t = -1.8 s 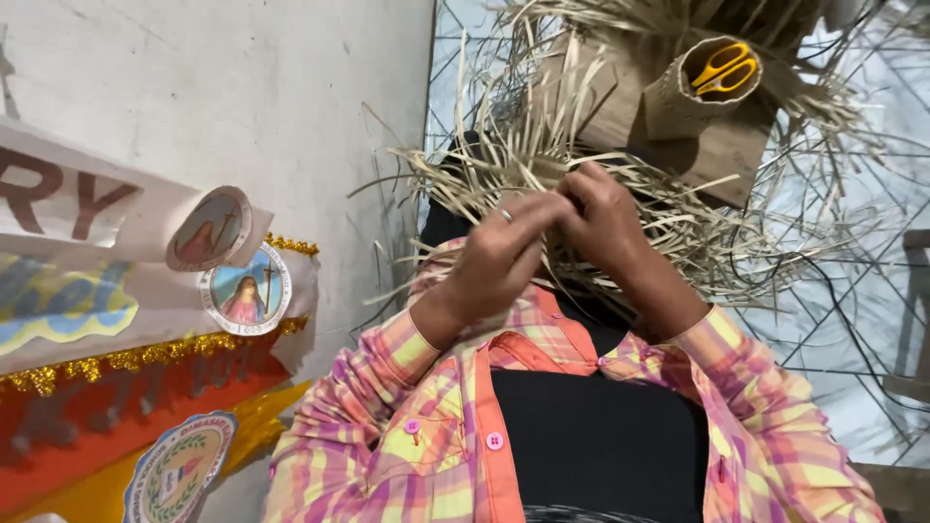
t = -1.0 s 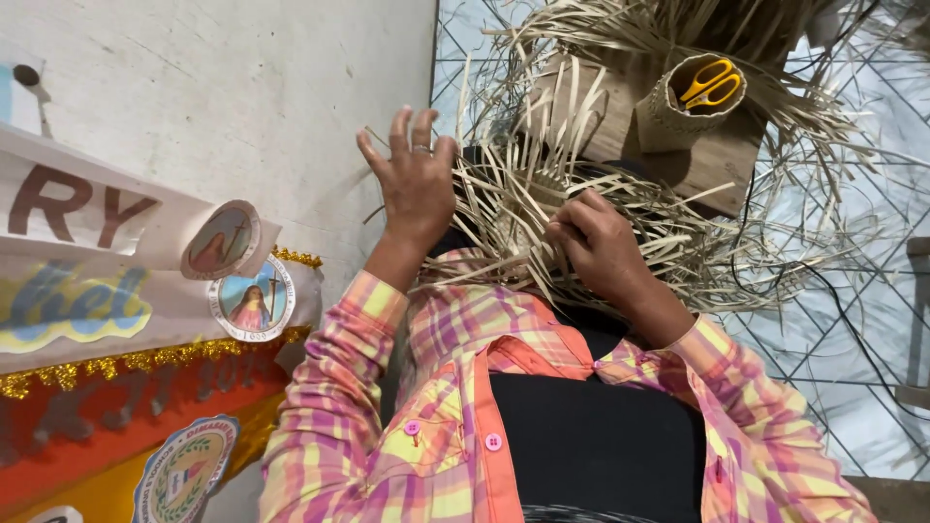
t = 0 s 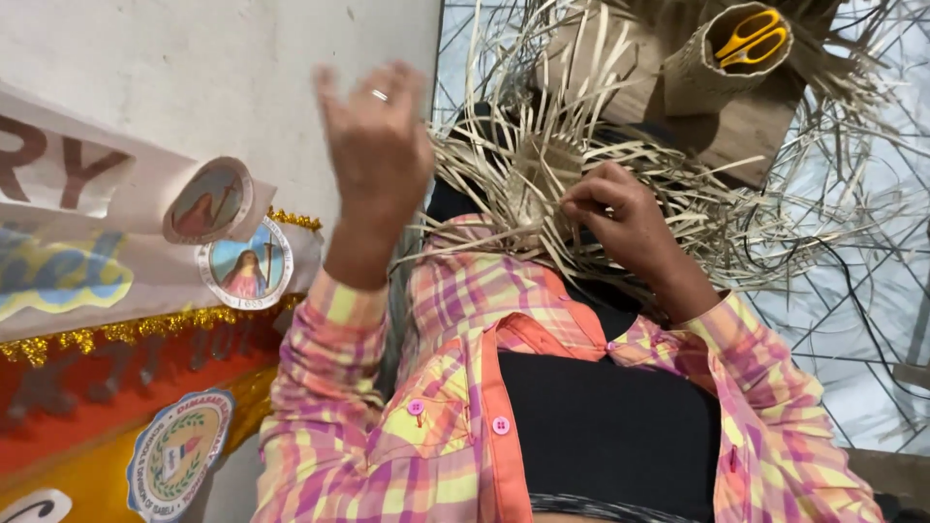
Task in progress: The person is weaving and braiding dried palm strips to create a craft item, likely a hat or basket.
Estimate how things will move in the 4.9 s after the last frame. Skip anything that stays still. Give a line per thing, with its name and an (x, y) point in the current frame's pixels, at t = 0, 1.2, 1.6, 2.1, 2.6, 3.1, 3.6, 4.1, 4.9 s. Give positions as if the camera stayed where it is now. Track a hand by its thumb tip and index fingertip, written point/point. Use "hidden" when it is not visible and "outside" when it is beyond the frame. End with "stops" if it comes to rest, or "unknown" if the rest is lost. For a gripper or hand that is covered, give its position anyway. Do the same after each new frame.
left hand: (405, 120)/(410, 63) (547, 251)/(554, 252) (553, 253)/(552, 250) (544, 251)/(541, 245) (546, 249)/(533, 248) (548, 240)/(541, 241) (547, 247)/(551, 247) (545, 243)/(558, 233) (545, 226)/(552, 225)
right hand: (568, 211)/(563, 206) (586, 242)/(583, 243) (602, 248)/(607, 246) (570, 234)/(536, 205) (564, 236)/(547, 211) (560, 209)/(538, 171) (551, 241)/(556, 235) (581, 267)/(576, 255) (565, 237)/(566, 233)

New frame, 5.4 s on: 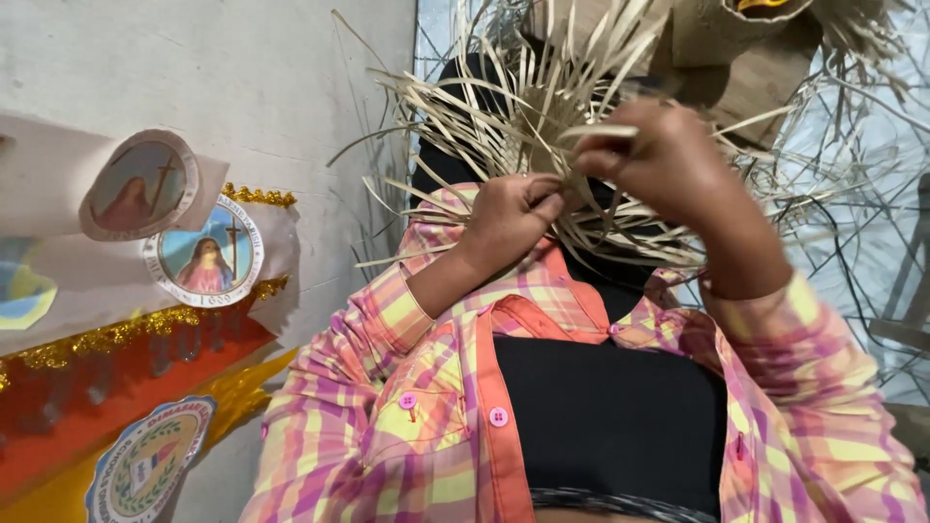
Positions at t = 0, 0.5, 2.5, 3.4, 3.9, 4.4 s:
left hand: (565, 201)/(566, 195) (569, 189)/(571, 193) (570, 173)/(568, 187) (567, 166)/(564, 162) (570, 160)/(561, 164) (569, 171)/(571, 146)
right hand: (580, 166)/(591, 154) (584, 238)/(592, 231) (793, 162)/(683, 182) (579, 162)/(585, 156) (639, 172)/(656, 190) (569, 157)/(575, 140)

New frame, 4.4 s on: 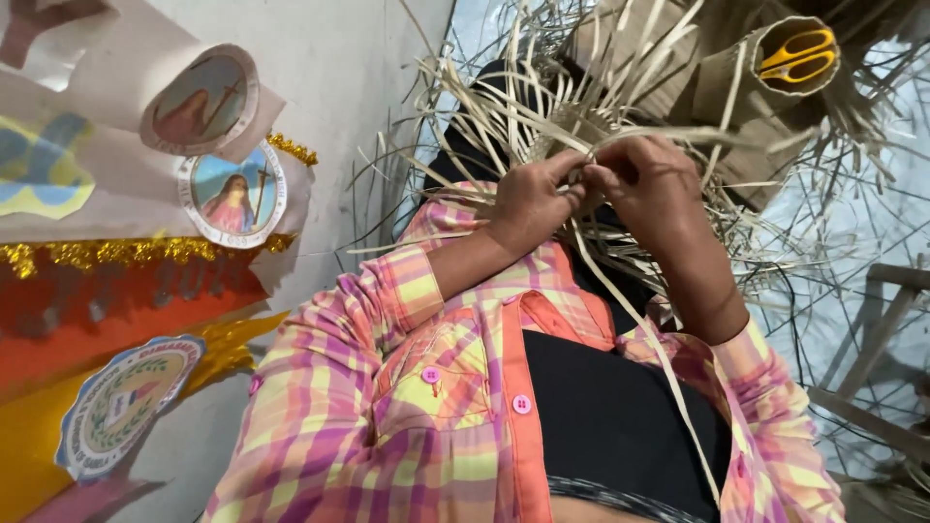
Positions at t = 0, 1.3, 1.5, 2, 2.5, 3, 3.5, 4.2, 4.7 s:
left hand: (585, 188)/(591, 164) (577, 187)/(589, 180) (563, 170)/(552, 167) (563, 194)/(561, 193) (576, 206)/(572, 213) (572, 211)/(584, 200) (569, 202)/(573, 201) (574, 213)/(585, 204) (582, 202)/(580, 206)
right hand: (589, 174)/(597, 158) (457, 289)/(446, 264) (484, 261)/(477, 242) (600, 171)/(597, 163) (580, 165)/(571, 160) (600, 235)/(593, 238) (623, 202)/(625, 200) (616, 183)/(620, 173) (608, 225)/(617, 219)

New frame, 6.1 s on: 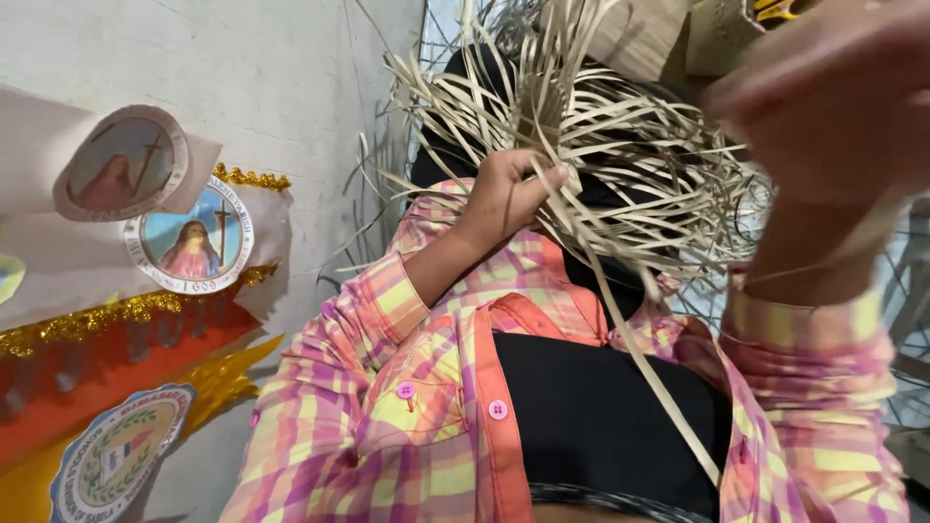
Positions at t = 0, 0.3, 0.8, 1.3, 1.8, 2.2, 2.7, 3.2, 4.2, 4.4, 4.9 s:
left hand: (561, 175)/(564, 185) (574, 163)/(557, 185) (555, 168)/(544, 196) (550, 162)/(551, 183) (570, 170)/(556, 187) (538, 179)/(535, 183) (548, 183)/(555, 173) (520, 165)/(531, 157) (549, 164)/(547, 162) (553, 168)/(543, 170) (553, 171)/(547, 165)
right hand: (926, 62)/(834, 79) (559, 243)/(570, 256) (599, 226)/(606, 223) (591, 148)/(588, 143) (473, 335)/(478, 326) (468, 336)/(454, 339) (454, 329)/(430, 328) (574, 115)/(571, 98) (539, 114)/(549, 115) (539, 115)/(542, 119) (529, 106)/(541, 113)

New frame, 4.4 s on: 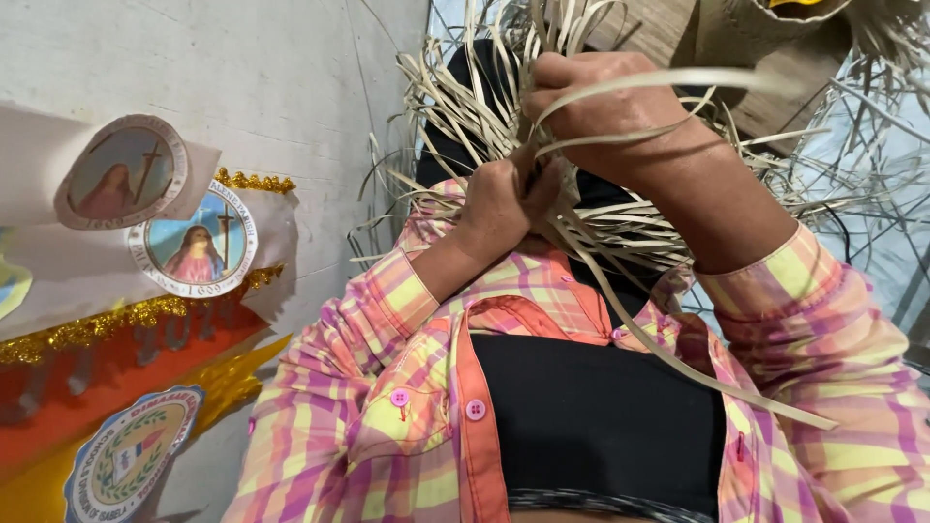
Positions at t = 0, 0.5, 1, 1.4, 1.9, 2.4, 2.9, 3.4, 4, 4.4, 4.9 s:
partly woven palm-strip basket: (549, 154) (550, 154) (547, 133) (546, 127) (549, 122) (549, 132) (555, 139) (562, 139) (563, 130) stops
left hand: (559, 168)/(550, 171) (559, 171)/(554, 165) (543, 169)/(527, 110) (547, 167)/(548, 166) (558, 188)/(553, 193) (559, 186)/(569, 185) (560, 182)/(568, 183) (558, 180)/(565, 176) (556, 196)/(553, 203) (572, 185)/(578, 185) (562, 159)/(567, 170)
right hand: (543, 115)/(547, 119) (533, 106)/(546, 113) (557, 100)/(573, 98) (578, 161)/(564, 148) (565, 161)/(561, 151) (591, 217)/(579, 216) (595, 202)/(596, 201) (596, 190)/(590, 187) (574, 149)/(569, 139) (646, 190)/(618, 204) (741, 262)/(716, 278)

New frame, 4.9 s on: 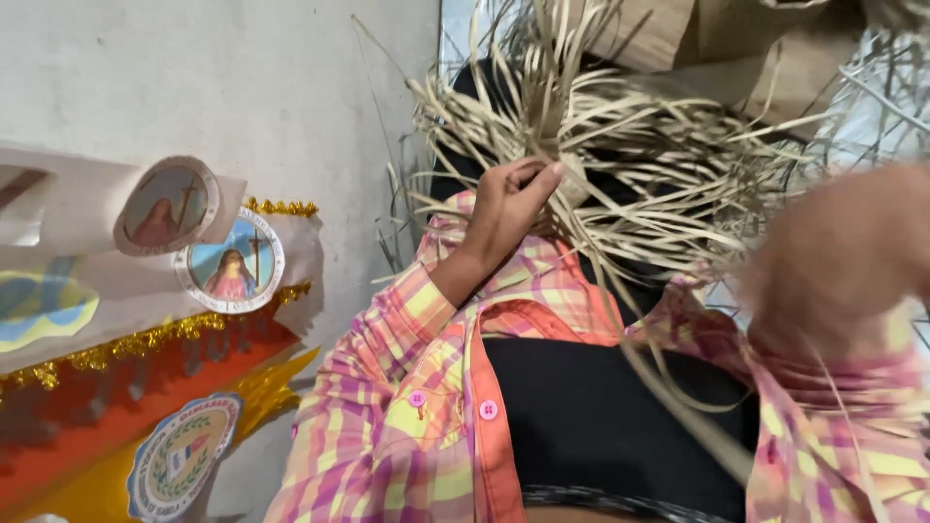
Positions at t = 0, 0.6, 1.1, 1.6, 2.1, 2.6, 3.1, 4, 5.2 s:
left hand: (556, 170)/(563, 180) (556, 168)/(548, 159) (545, 141)/(546, 113) (552, 223)/(557, 216) (543, 153)/(534, 147) (517, 148)/(530, 126) (557, 155)/(560, 151) (569, 130)/(537, 165) (547, 175)/(550, 165)
right hand: (730, 258)/(707, 275) (552, 167)/(549, 142) (501, 305)/(490, 294) (563, 137)/(557, 129) (561, 146)/(564, 150) (565, 153)/(569, 139) (586, 156)/(583, 138) (570, 102)/(572, 113) (542, 116)/(537, 110)

